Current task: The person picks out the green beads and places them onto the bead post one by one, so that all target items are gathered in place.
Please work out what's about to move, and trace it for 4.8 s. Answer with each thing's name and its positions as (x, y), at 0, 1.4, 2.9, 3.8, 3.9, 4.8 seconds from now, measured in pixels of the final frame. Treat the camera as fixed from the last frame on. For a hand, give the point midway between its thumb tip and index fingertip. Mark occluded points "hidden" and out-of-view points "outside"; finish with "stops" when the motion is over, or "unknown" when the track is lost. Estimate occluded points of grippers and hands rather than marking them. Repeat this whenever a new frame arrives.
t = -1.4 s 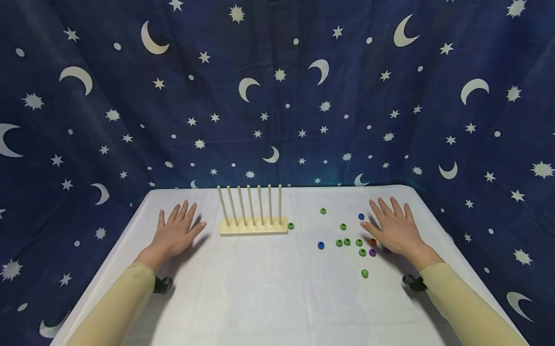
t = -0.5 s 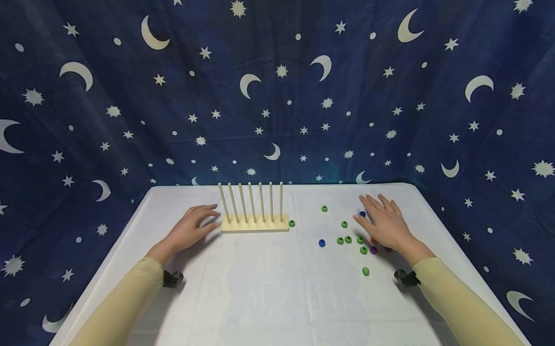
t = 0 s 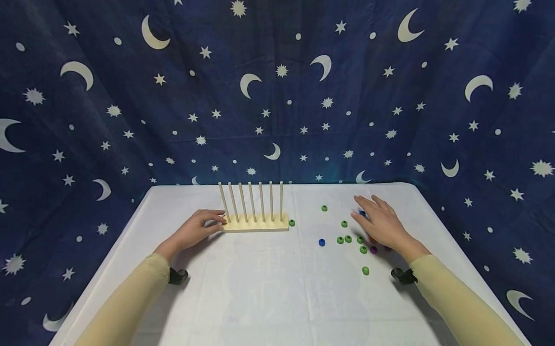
right hand: (357, 206) (332, 202) (328, 207) stops

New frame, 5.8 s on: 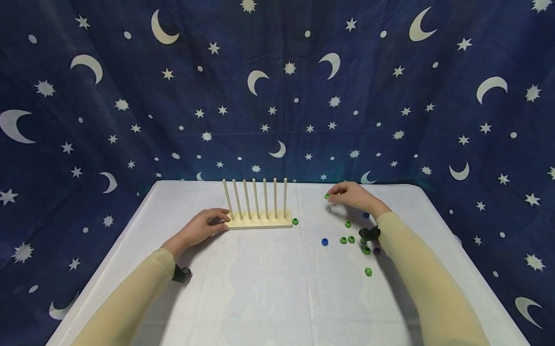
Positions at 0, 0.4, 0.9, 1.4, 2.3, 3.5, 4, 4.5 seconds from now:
green bead: (328, 197) (322, 183) (310, 172) (292, 168) (249, 171) (224, 177) (224, 178) (225, 186)
right hand: (329, 198) (324, 185) (312, 173) (295, 169) (250, 172) (225, 178) stops

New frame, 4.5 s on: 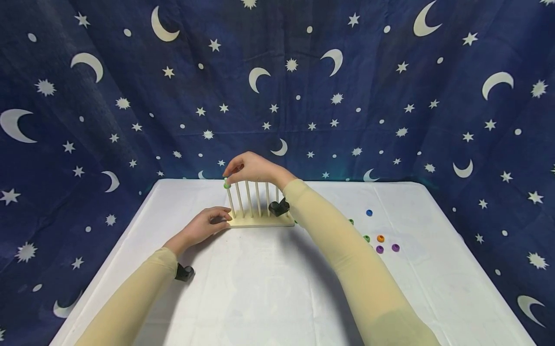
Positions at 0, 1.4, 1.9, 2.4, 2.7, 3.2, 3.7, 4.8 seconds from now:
green bead: (227, 185) (235, 216) stops
right hand: (226, 180) (275, 161) (304, 172) (309, 200) (308, 209) (305, 218) (302, 220) (301, 219)

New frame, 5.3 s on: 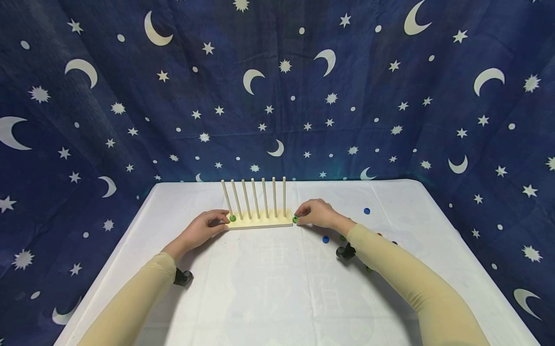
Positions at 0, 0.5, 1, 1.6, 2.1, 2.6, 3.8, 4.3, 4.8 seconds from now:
green bead: (296, 219) (296, 219) (295, 219) (296, 219) (295, 219) (295, 219) (295, 220) (298, 211) (302, 186)
right hand: (298, 221) (297, 221) (297, 221) (297, 221) (297, 221) (297, 221) (297, 221) (299, 212) (304, 189)

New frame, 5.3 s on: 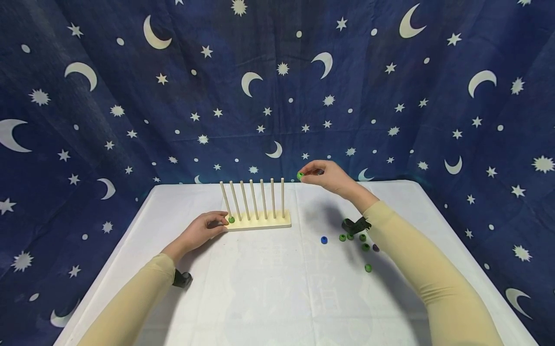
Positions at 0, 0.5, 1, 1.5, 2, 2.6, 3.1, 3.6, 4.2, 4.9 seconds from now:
green bead: (300, 175) (286, 171) (272, 170) (259, 171) (248, 171) (231, 175) (221, 178) (221, 180) (230, 217) (230, 217)
right hand: (302, 177) (288, 172) (274, 172) (261, 172) (249, 172) (233, 176) (222, 180) (221, 181) (222, 180) (242, 176)

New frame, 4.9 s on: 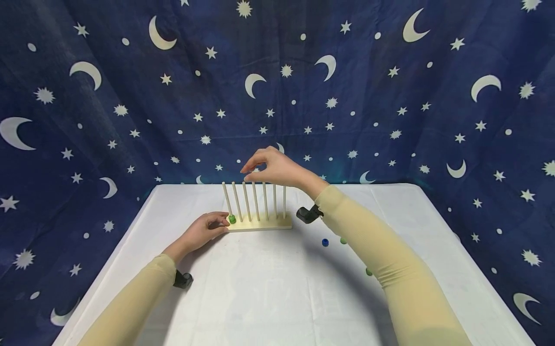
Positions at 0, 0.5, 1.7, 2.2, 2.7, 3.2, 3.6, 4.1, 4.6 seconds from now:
right hand: (245, 176) (281, 180) (331, 200) (344, 206) (351, 216) (354, 224) stops

